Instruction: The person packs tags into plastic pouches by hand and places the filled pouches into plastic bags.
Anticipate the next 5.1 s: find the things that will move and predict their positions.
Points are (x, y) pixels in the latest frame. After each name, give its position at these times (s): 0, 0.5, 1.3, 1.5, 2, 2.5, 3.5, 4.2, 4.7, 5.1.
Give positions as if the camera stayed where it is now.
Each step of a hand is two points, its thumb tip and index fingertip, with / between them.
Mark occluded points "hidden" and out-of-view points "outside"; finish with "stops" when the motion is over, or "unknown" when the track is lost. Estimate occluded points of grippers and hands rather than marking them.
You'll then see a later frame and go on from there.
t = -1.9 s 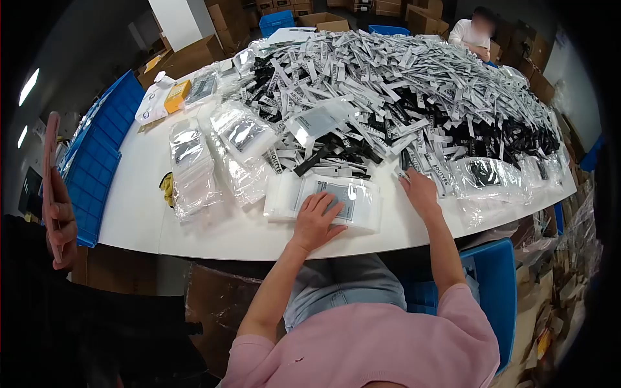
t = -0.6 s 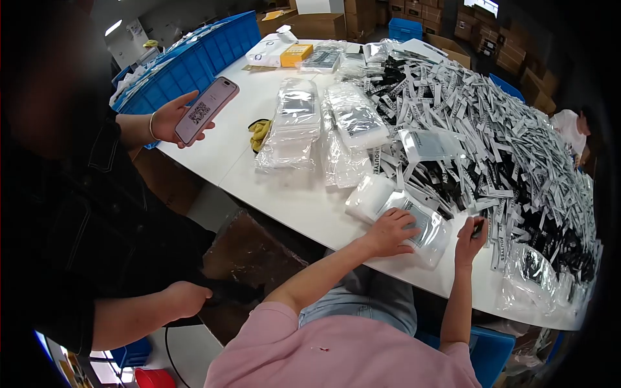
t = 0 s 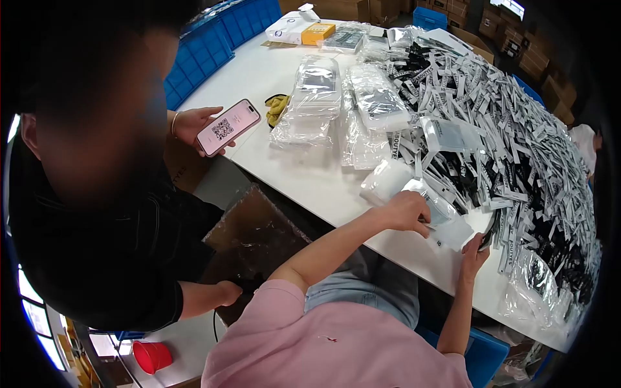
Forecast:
clear plastic pouch with grey label: (440, 219) (457, 218) (488, 223) (464, 211) (450, 191) (451, 162) (438, 206) (408, 249) (424, 259) (477, 348)
bunch of black and white tags: (484, 242) (478, 251) (475, 237) (475, 220) (465, 204) (449, 194) (439, 206) (406, 251) (423, 259) (475, 349)
left hand: (427, 228)/(424, 222) (447, 229)/(470, 229) (457, 220)/(462, 222) (454, 217)/(456, 212) (436, 191)/(451, 170) (440, 199)/(465, 187) (445, 193)/(465, 182) (431, 228)/(421, 233) (429, 244)/(432, 241) (413, 236)/(411, 231)
right hand: (477, 233)/(472, 240) (489, 229)/(482, 236) (461, 226)/(464, 231) (465, 212)/(465, 214) (455, 207)/(461, 209) (447, 191)/(441, 190) (447, 212)/(444, 208) (431, 238)/(431, 241) (434, 252)/(435, 249) (498, 335)/(500, 338)

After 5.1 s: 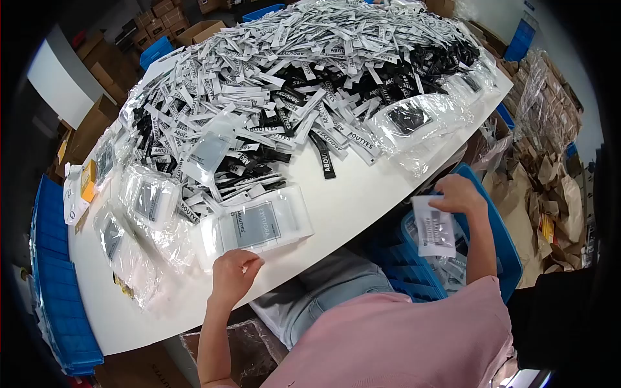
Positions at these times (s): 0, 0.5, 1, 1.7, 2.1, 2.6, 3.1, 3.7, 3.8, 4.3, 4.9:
clear plastic pouch with grey label: (255, 225) (250, 222) (250, 227) (246, 222) (241, 204) (261, 209) (254, 209) (220, 178) (201, 175) (209, 196) (218, 200)
bunch of black and white tags: hidden (326, 154) (328, 153) (309, 170) (303, 203) (289, 189) (269, 228) (262, 213) (253, 200) (234, 212) (239, 209)
left hand: (262, 263)/(257, 262) (282, 244)/(275, 223) (276, 247)/(272, 229) (264, 239)/(261, 223) (240, 227)/(234, 208) (267, 243)/(276, 223) (260, 236)/(266, 235) (226, 226)/(235, 193) (218, 216)/(226, 181) (237, 215)/(222, 188) (253, 231)/(244, 191)
right hand: (436, 197)/(442, 194) (327, 135)/(325, 133) (323, 150)/(307, 141) (289, 171)/(294, 170) (292, 207)/(299, 203) (281, 198)/(287, 206) (267, 241)/(262, 225) (272, 214)/(268, 203) (259, 210)/(259, 190) (245, 218)/(236, 202) (255, 219)/(255, 215)

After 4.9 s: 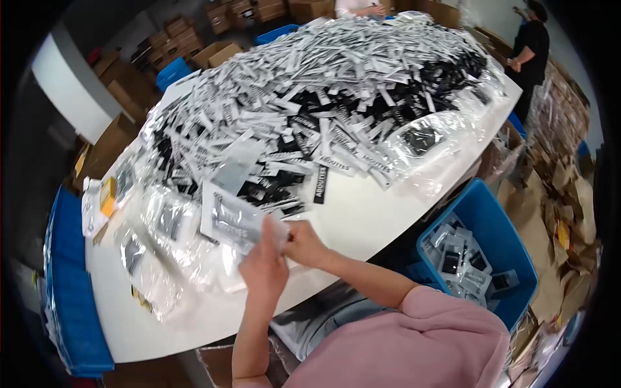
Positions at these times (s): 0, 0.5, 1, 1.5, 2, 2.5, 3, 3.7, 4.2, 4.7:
clear plastic pouch with grey label: (238, 221) (261, 260) (272, 286) (293, 288) (457, 238) hidden hidden hidden hidden hidden
bunch of black and white tags: (260, 233) (261, 263) (274, 289) (293, 290) (458, 240) hidden hidden hidden hidden hidden
clear plastic pouch with grey label: (260, 247) (260, 247) (260, 247) (260, 247) (260, 247) (252, 251) (250, 255) (249, 242) (275, 235) (276, 222)
bunch of black and white tags: (320, 184) (320, 184) (320, 184) (320, 184) (320, 184) (321, 189) (276, 158) (321, 210) (303, 211) (281, 252)
left hand: (273, 253)/(265, 217) (251, 255)/(255, 228) (266, 249)/(264, 253) (284, 269)/(281, 268) (275, 275)/(269, 271) (292, 272)/(285, 250) (290, 271)/(281, 251) (245, 248)/(253, 250) (283, 246)/(292, 235) (276, 250)/(276, 240)
right hand: (275, 242)/(275, 238) (280, 250)/(277, 249) (274, 249)/(279, 247) (298, 265)/(299, 263) (443, 213)/(448, 207) (328, 191)/(321, 187) (278, 165)/(278, 159) (307, 211)/(320, 213) (289, 223)/(297, 236) (289, 251)/(282, 242)

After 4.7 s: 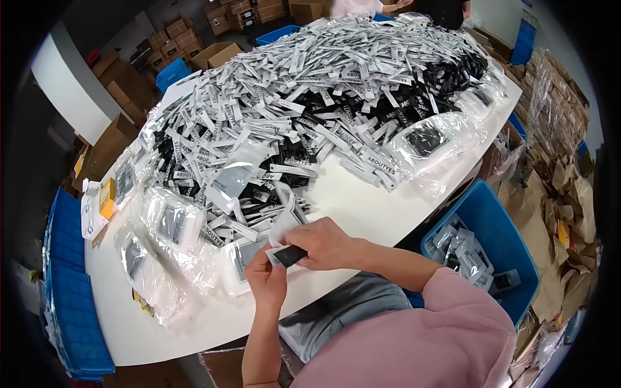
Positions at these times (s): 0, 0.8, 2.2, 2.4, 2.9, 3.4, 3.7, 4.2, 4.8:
clear plastic pouch with grey label: (284, 225) (269, 228) (267, 252) (263, 263) (268, 285) (280, 285) (280, 290) (297, 282) hidden
bunch of black and white tags: (288, 255) (297, 241) (265, 250) (256, 267) (261, 296) (280, 293) (281, 296) (298, 284) hidden
clear plastic pouch with grey label: hidden (251, 254) (251, 254) (251, 254) (251, 254) (251, 254) (251, 254) (251, 254) (263, 253)
left hand: (284, 254)/(283, 244) (259, 251)/(255, 222) (264, 246)/(256, 214) (256, 260)/(264, 237) (270, 283)/(268, 272) (277, 275)/(274, 268) (273, 260)/(277, 260) (287, 265)/(286, 263) (302, 273)/(296, 251)
right hand: (297, 254)/(291, 245) (297, 240)/(299, 230) (283, 244)/(281, 238) (280, 249)/(279, 239) (281, 259)/(278, 255) (290, 256)/(291, 258) (285, 265)/(289, 260) (297, 265)/(301, 260) (405, 198)/(403, 187)

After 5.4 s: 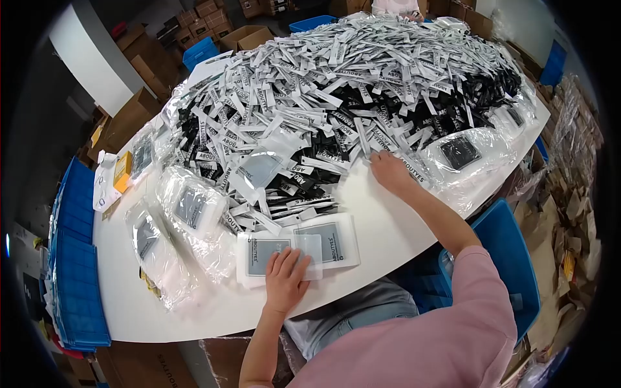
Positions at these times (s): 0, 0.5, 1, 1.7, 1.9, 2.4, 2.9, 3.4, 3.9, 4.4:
clear plastic pouch with grey label: (277, 256) (277, 256) (281, 240) (300, 229) (296, 227) (293, 237) (304, 230) (240, 203) (232, 207) (268, 193)
bunch of black and white tags: (375, 155) (335, 138) (379, 177) (338, 208) (331, 206) (315, 236) (310, 254) (302, 238) (304, 230) (284, 212)
left hand: (304, 278)/(307, 258) (313, 280)/(306, 258) (277, 253)/(282, 253) (311, 251)/(321, 239) (312, 254)/(318, 241) (299, 247)/(304, 236) (289, 243)/(286, 226) (265, 250)/(233, 232) (264, 255)/(243, 243) (317, 256)/(300, 238)
right hand: (378, 166)/(379, 161) (328, 142)/(337, 133) (361, 175)/(362, 182) (324, 221)/(328, 226) (317, 221)/(322, 223) (314, 257)/(305, 241) (307, 263)/(303, 255) (295, 248)/(287, 230) (290, 228)/(286, 214) (321, 206)/(314, 201)

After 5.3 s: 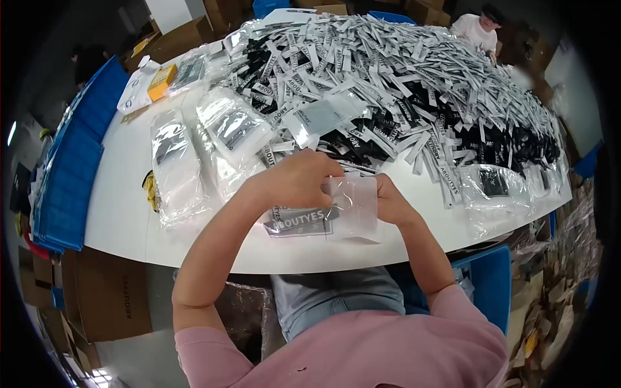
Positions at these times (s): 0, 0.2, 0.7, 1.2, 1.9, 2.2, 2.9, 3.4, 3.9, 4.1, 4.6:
clear plastic pouch with grey label: (318, 210) (315, 221) (334, 247) (392, 267) hidden hidden hidden hidden hidden hidden hidden
bunch of black and white tags: (303, 219) (310, 227) (330, 256) (392, 268) hidden hidden hidden hidden hidden hidden hidden
clear plastic pouch with grey label: (369, 208) (369, 208) (369, 208) (369, 208) (348, 206) (351, 203) (339, 183) (371, 195) (283, 189) (309, 199) (327, 187)
bunch of black and white tags: hidden hidden hidden hidden (377, 137) (368, 122) (419, 172) (406, 179) (353, 218) (371, 208) (402, 182)
left hand: (325, 196)/(335, 179) (327, 196)/(323, 192) (339, 214)/(334, 219) (366, 243)/(353, 239) (340, 236)/(344, 215) (331, 218)/(337, 209) (323, 189)/(330, 188) (356, 216)/(365, 199) (262, 142)/(291, 140) (259, 145)/(293, 154) (200, 159)/(216, 139)
right hand: (348, 201)/(342, 194) (359, 196)/(351, 195) (363, 226)/(366, 227) (413, 248)/(413, 244) (373, 141)/(376, 138) (370, 135)/(367, 127) (404, 174)/(401, 181) (395, 178)/(397, 195) (341, 226)/(330, 244) (364, 208)/(356, 232) (379, 188)/(380, 192)

